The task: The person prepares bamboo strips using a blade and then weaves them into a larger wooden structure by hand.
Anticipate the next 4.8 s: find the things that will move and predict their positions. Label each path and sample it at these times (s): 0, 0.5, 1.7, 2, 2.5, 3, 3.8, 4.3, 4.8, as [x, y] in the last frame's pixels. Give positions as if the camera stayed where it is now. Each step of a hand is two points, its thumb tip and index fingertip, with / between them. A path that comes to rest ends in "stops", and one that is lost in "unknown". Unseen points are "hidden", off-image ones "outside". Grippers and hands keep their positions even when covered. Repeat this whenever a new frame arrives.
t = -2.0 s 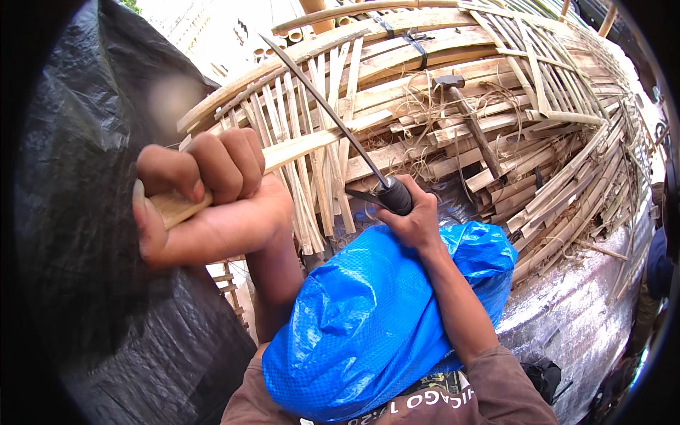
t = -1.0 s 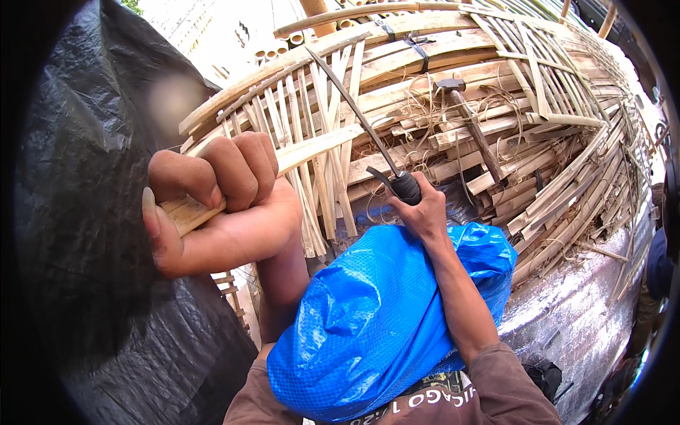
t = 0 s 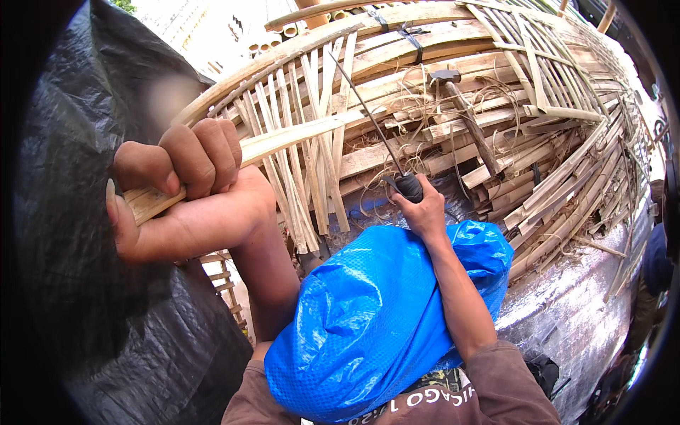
machete with black handle: [384, 140] [387, 143] [397, 144] [399, 144] [385, 145] [381, 144] [367, 149] [374, 149] [394, 148]
single bamboo strip with green back: [266, 143] [256, 144] [263, 128] [268, 127] [234, 139] [257, 115] [255, 126] stops
left hand: [106, 201]/[165, 194] [107, 190]/[161, 184] [105, 162]/[159, 155] [98, 154]/[151, 163] [60, 186]/[104, 202] [92, 121]/[155, 118] [93, 142]/[150, 135] unknown
right hand: [387, 200]/[400, 186] [394, 202]/[406, 194] [405, 198]/[415, 193] [402, 199]/[412, 190] [396, 205]/[407, 191] [394, 207]/[405, 192] [388, 212]/[397, 197] [393, 211]/[400, 198] [397, 201]/[404, 198]

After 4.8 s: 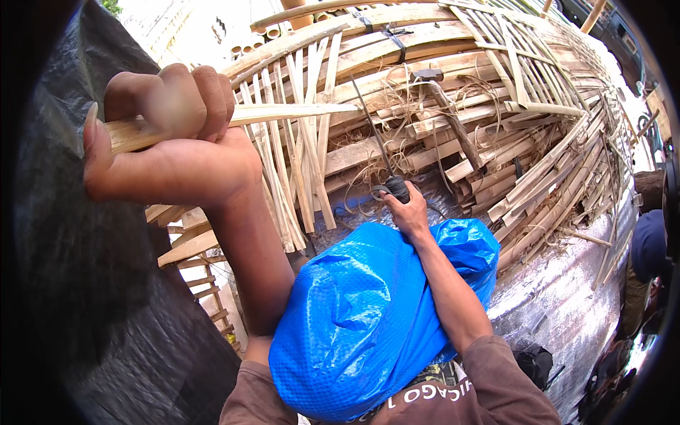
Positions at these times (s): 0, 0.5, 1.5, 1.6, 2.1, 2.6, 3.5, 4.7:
machete with black handle: [378, 145] [378, 150] [358, 144] [379, 148] [366, 143] [358, 144] [358, 147] [339, 143]
single bamboo strip with green back: [250, 114] [235, 117] [254, 121] [252, 117] [251, 120] [257, 126] [258, 123] [267, 141]
left hand: [92, 129]/[152, 127] [94, 127]/[136, 129] [89, 161]/[139, 166] [89, 154]/[138, 160] [89, 163]/[140, 161] [95, 190]/[145, 174] [92, 184]/[147, 166] [110, 264]/[159, 209]
right hand: [382, 197]/[389, 194] [383, 202]/[392, 199] [375, 209]/[383, 198] [382, 203]/[389, 198] [375, 206]/[382, 198] [374, 211]/[380, 199] [378, 206]/[388, 196] [368, 219]/[371, 198]

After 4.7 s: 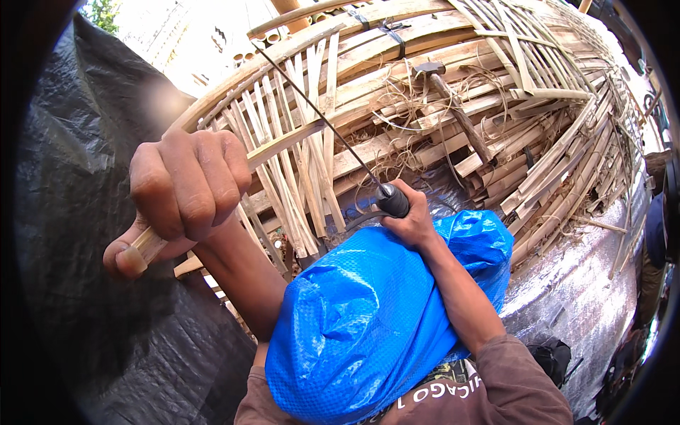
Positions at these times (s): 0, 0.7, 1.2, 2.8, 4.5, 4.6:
machete with black handle: [346, 145] [375, 137] [349, 153] [347, 152] [390, 145] [389, 142]
single bamboo strip with green back: [261, 154] [265, 147] [245, 139] [243, 151] [233, 145] [230, 144]
left hand: [120, 282]/[165, 226] [123, 283]/[171, 228] [101, 219]/[151, 198] [103, 252]/[150, 218] [94, 220]/[147, 194] [95, 214]/[146, 191]
right hand: [380, 219]/[382, 197] [392, 202]/[399, 187] [380, 220]/[383, 195] [383, 214]/[388, 191] [400, 194]/[410, 190] [398, 195]/[408, 191]

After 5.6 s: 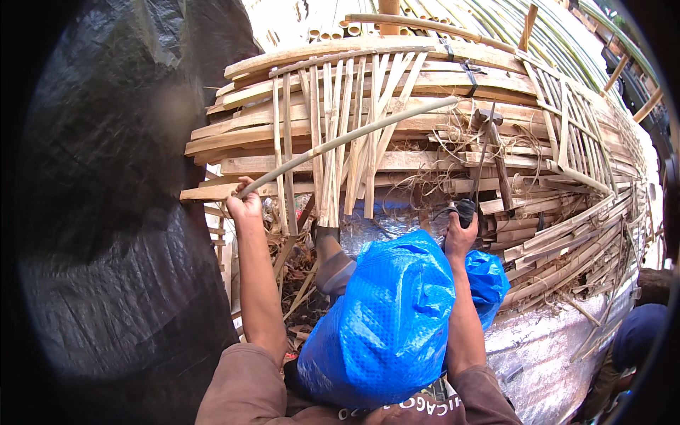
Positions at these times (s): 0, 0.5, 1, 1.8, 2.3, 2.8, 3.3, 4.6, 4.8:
machete with black handle: [480, 168] [468, 164] [448, 173] [448, 175] [456, 138] [448, 74] [446, 83] stops
single bamboo strip with green back: [342, 139] [342, 169] [343, 172] [337, 179] [340, 201] [348, 206] [327, 186] [488, 185] [536, 166]
left hand: [228, 190]/[233, 189] [243, 226]/[254, 215] [246, 216]/[257, 211] [291, 199]/[301, 201] [265, 206]/[277, 202] [276, 210]/[283, 205] [263, 212]/[275, 207] [331, 206]/[320, 196] [331, 205]/[322, 193]
right hand: [453, 208]/[459, 211] [444, 211]/[459, 207] [434, 216]/[452, 206] [432, 218]/[450, 206] [445, 181]/[462, 169] [447, 98]/[466, 91] [408, 148]/[414, 147] [575, 170]/[558, 162] [605, 129]/[589, 117]

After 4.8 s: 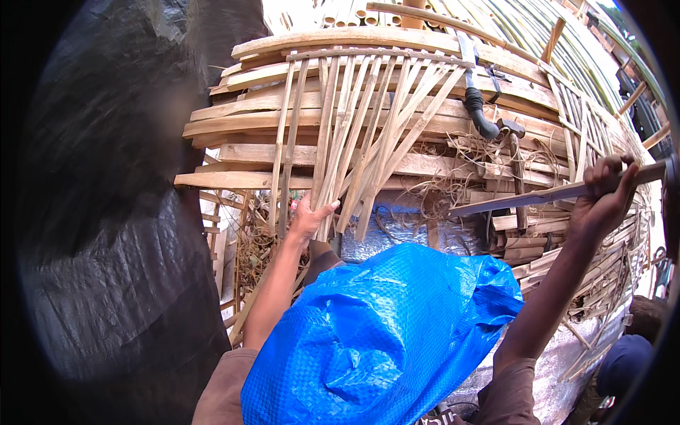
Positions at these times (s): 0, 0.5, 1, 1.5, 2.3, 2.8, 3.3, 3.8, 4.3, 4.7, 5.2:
single bamboo strip with green back: [563, 192] [441, 148] [431, 164] [420, 160] [419, 161] [426, 164] [467, 174] [468, 175] [484, 177] [486, 174] [459, 125]
panel of bamboo slats on a crossbar: [351, 125] [348, 93] [362, 74] [376, 58] [377, 68] [382, 73] [387, 75] [389, 74] [393, 71] [391, 69] [387, 69]
left hand: [337, 204]/[328, 190] [341, 165]/[336, 156] [358, 111]/[357, 111] [367, 99]/[366, 96] [359, 93]/[358, 97] [358, 103]/[346, 99] [356, 104]/[345, 101] [359, 104]/[354, 103] [344, 100]/[341, 99] [340, 98]/[336, 97] [343, 106]/[324, 96]
right hand: [636, 168]/[623, 153] [415, 140]/[430, 144] [406, 115]/[406, 122] [414, 97]/[417, 102] [423, 102]/[424, 101] [430, 106]/[425, 107] [457, 114]/[455, 121] [454, 121]/[469, 123] [465, 123]/[479, 121] [468, 124]/[483, 118] [442, 125]/[457, 127]

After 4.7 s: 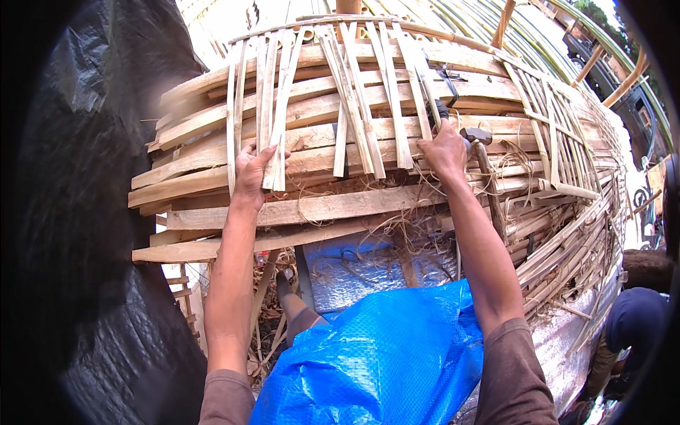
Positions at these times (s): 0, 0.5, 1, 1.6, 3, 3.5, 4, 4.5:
single bamboo strip with green back: [452, 191] [414, 145] [418, 145] [422, 143] [392, 164] [396, 200] [387, 204] [398, 163]
left hand: [273, 144]/[271, 140] [278, 151]/[258, 141] [376, 162]/[333, 138] [376, 167]/[345, 143] [359, 149]/[357, 151] [358, 152]/[354, 150] [346, 152]/[341, 145] [326, 145]/[332, 140]
right hand: [423, 140]/[439, 129] [394, 148]/[412, 146] [405, 148]/[419, 146] [407, 155]/[422, 147] [367, 156]/[375, 157] [361, 164]/[357, 164] [352, 170]/[356, 163] [384, 162]/[396, 153]

